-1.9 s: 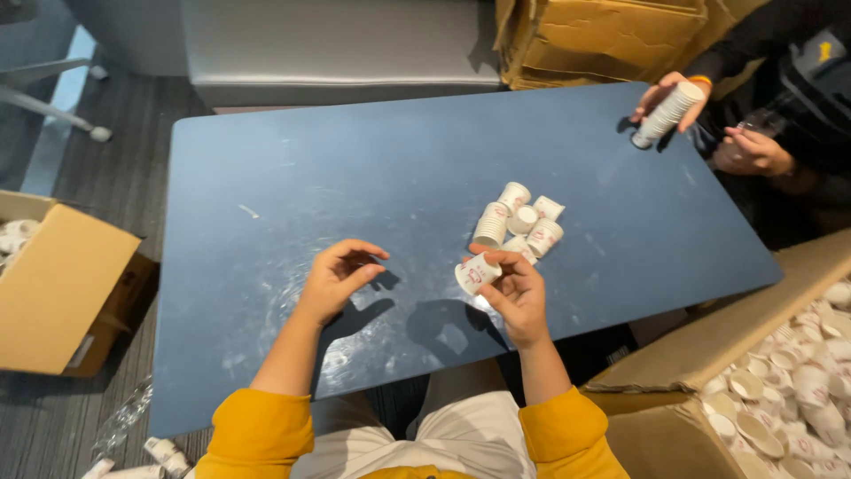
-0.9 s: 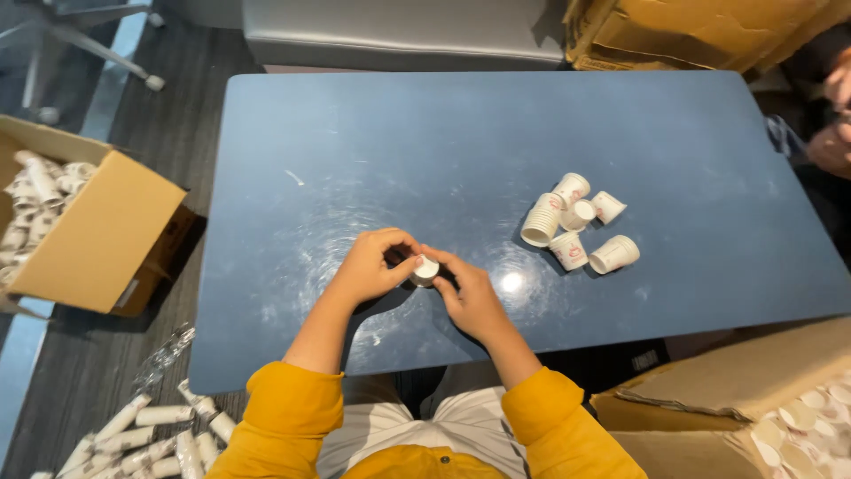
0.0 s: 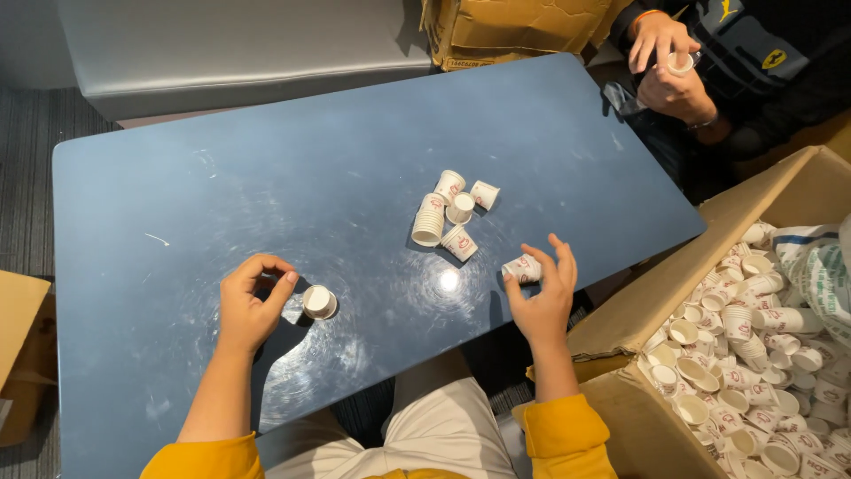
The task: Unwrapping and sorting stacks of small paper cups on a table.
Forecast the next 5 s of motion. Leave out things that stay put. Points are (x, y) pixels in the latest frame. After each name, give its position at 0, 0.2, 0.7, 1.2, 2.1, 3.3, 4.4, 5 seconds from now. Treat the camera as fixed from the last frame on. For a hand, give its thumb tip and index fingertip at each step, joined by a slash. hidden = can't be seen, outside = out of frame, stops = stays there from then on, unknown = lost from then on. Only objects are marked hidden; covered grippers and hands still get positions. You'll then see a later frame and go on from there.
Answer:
small white paper cup: hidden hidden hidden hidden (536, 236) (334, 284) (326, 291) (328, 298)
short stack of white paper cups: (523, 270) (520, 268) (523, 237) (512, 239) (499, 244) stops
left hand: (295, 273)/(292, 273) (287, 266)/(284, 267) (278, 266)/(273, 271) (513, 272)/(496, 228) (498, 258)/(486, 244) (320, 310)/(316, 286) (316, 303)/(317, 284) (318, 310)/(319, 296)
right hand: (512, 274)/(526, 252) (500, 280)/(510, 252) (547, 231)/(518, 223) (540, 232)/(512, 221) (561, 237)/(536, 221) (348, 277)/(345, 259) (341, 300)/(326, 270) (341, 311)/(319, 280)

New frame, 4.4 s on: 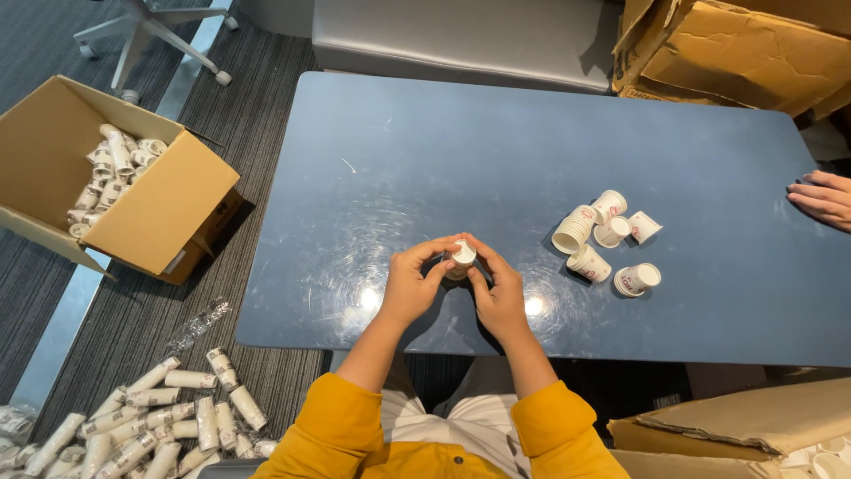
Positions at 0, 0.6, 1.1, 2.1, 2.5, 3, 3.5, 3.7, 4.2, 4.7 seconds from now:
short stack of white paper cups: (637, 279) (637, 279) (637, 279) (647, 276) (652, 282) (655, 282) (635, 290) (629, 293) (634, 271) (634, 271)
left hand: (451, 261)/(458, 245) (447, 269)/(452, 257) (449, 264)/(451, 250) (607, 313)/(625, 297) (613, 324)/(636, 292) (608, 327)/(632, 292) (609, 304)/(600, 291) (613, 305)/(603, 292) (607, 294)/(598, 294) (617, 309)/(619, 298)
right hand: (470, 267)/(468, 236) (464, 277)/(458, 244) (534, 279)/(547, 260) (643, 279)/(664, 260) (640, 287)/(654, 268) (641, 286)/(659, 267) (628, 292)/(650, 276) (651, 295)/(674, 279) (675, 300)/(683, 279) (657, 297)/(663, 276)

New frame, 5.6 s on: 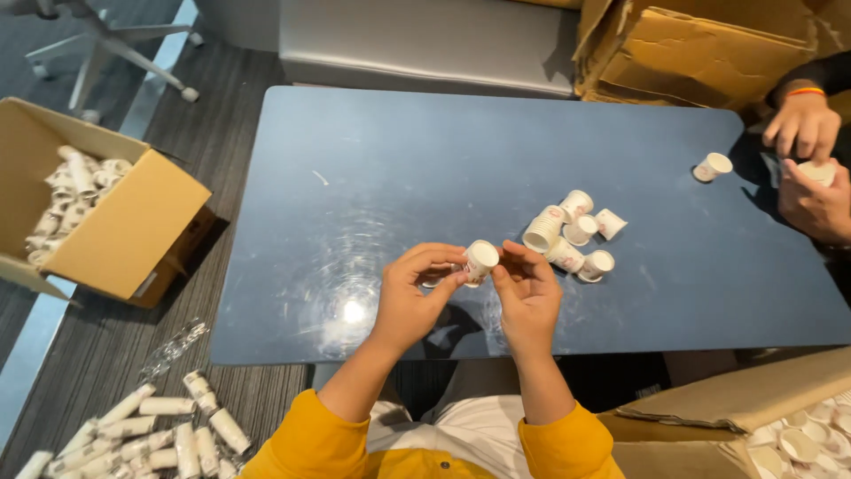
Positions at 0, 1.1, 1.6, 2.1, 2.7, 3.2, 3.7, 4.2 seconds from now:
small white paper cup: (479, 261) (436, 260) (433, 266) (419, 268) (428, 275) stops
short stack of white paper cups: (596, 266) (596, 266) (596, 266) (596, 266) (602, 263) (595, 287) (587, 295) (578, 293)
left hand: (461, 273)/(463, 255) (423, 262)/(425, 247) (420, 266)/(427, 252) (417, 269)/(414, 253) (574, 304)/(572, 277) (585, 307)/(577, 279) (569, 308)/(558, 289) (566, 304)/(562, 284)
right hand: (494, 269)/(501, 244) (446, 268)/(440, 242) (439, 278)/(433, 248) (434, 301)/(439, 250) (586, 271)/(607, 246) (589, 297)/(604, 269) (581, 302)/(600, 277) (622, 288)/(632, 265)

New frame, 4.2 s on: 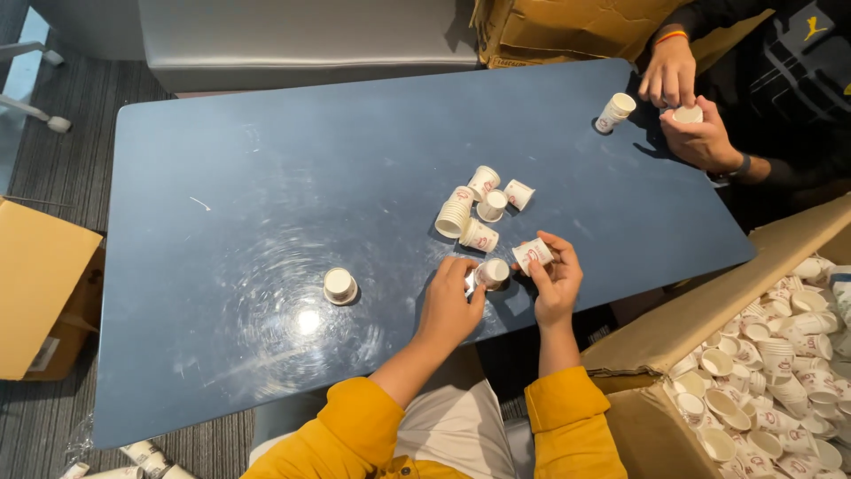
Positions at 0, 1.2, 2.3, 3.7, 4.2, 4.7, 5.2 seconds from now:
small white paper cup: (532, 254) (373, 266) (339, 291) (335, 292) hidden hidden hidden
short stack of white paper cups: (491, 274) (488, 266) (488, 266) (476, 278) (369, 277) (343, 279) (341, 285)
left hand: (484, 286)/(476, 268) (358, 283)/(359, 271) (331, 290)/(329, 278) (437, 319)/(428, 277) (356, 299)/(345, 270) (327, 291)/(329, 265) (325, 296)/(329, 277)
right hand: (534, 259)/(541, 234) (382, 279)/(385, 233) (356, 290)/(336, 271) (475, 285)/(488, 264) (376, 292)/(385, 262) (359, 283)/(350, 263) (355, 292)/(346, 269)

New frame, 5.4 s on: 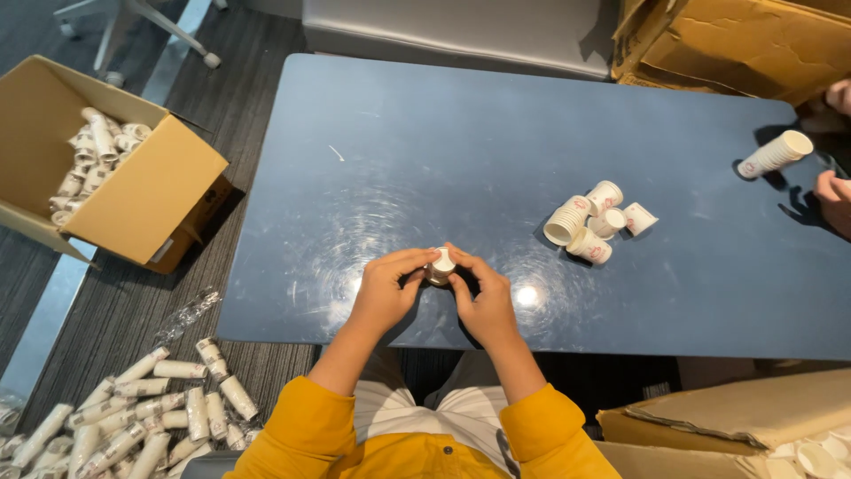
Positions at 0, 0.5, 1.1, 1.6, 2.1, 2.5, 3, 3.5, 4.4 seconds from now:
small white paper cup: hidden hidden hidden (607, 266) (621, 267) (594, 276) (441, 247) (439, 256) (429, 269)
short stack of white paper cups: (589, 246) (589, 246) (582, 259) (571, 266) (574, 260) stops
left hand: (423, 271)/(437, 252) (445, 286)/(456, 272) (564, 273)/(560, 253) (556, 273)/(553, 261) (569, 299)/(561, 294) (565, 306)/(572, 283) (422, 260)/(431, 233) (426, 263)/(433, 242) (439, 290)/(434, 275)
right hand: (452, 275)/(451, 255) (575, 258)/(605, 231) (572, 272)/(589, 253) (600, 274)/(617, 251) (630, 275)/(641, 254) (603, 284)/(617, 262) (445, 262)/(454, 230) (450, 267)/(448, 237) (558, 256)/(584, 236)

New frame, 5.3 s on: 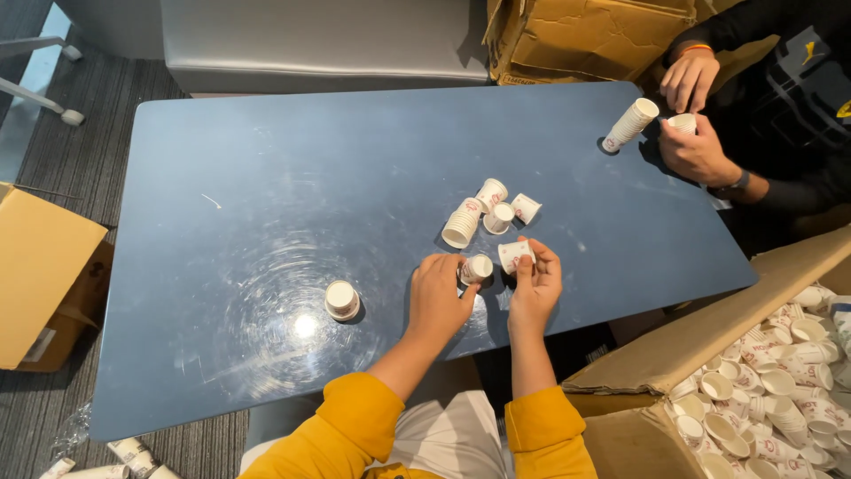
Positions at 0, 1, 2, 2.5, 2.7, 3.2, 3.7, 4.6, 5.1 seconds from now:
small white paper cup: (516, 255) (345, 292) (336, 301) (342, 302) (342, 302) hidden hidden hidden hidden
short stack of white paper cups: (475, 270) (484, 267) (484, 267) (484, 267) (481, 265) (394, 284) (343, 287) (335, 300) (343, 302)
left hand: (477, 287)/(464, 266) (332, 303)/(333, 284) (335, 306)/(332, 287) (341, 327)/(338, 314) (418, 326)/(413, 296) (366, 305)/(375, 282) (318, 302)/(327, 280) (327, 299)/(324, 296) (434, 327)/(430, 321)
right hand: (526, 255)/(530, 243) (368, 287)/(372, 261) (356, 312)/(347, 285) (482, 275)/(506, 246) (473, 278)/(489, 247) (396, 307)/(396, 261) (361, 299)/(351, 271) (348, 317)/(338, 283) (489, 232)/(505, 206)

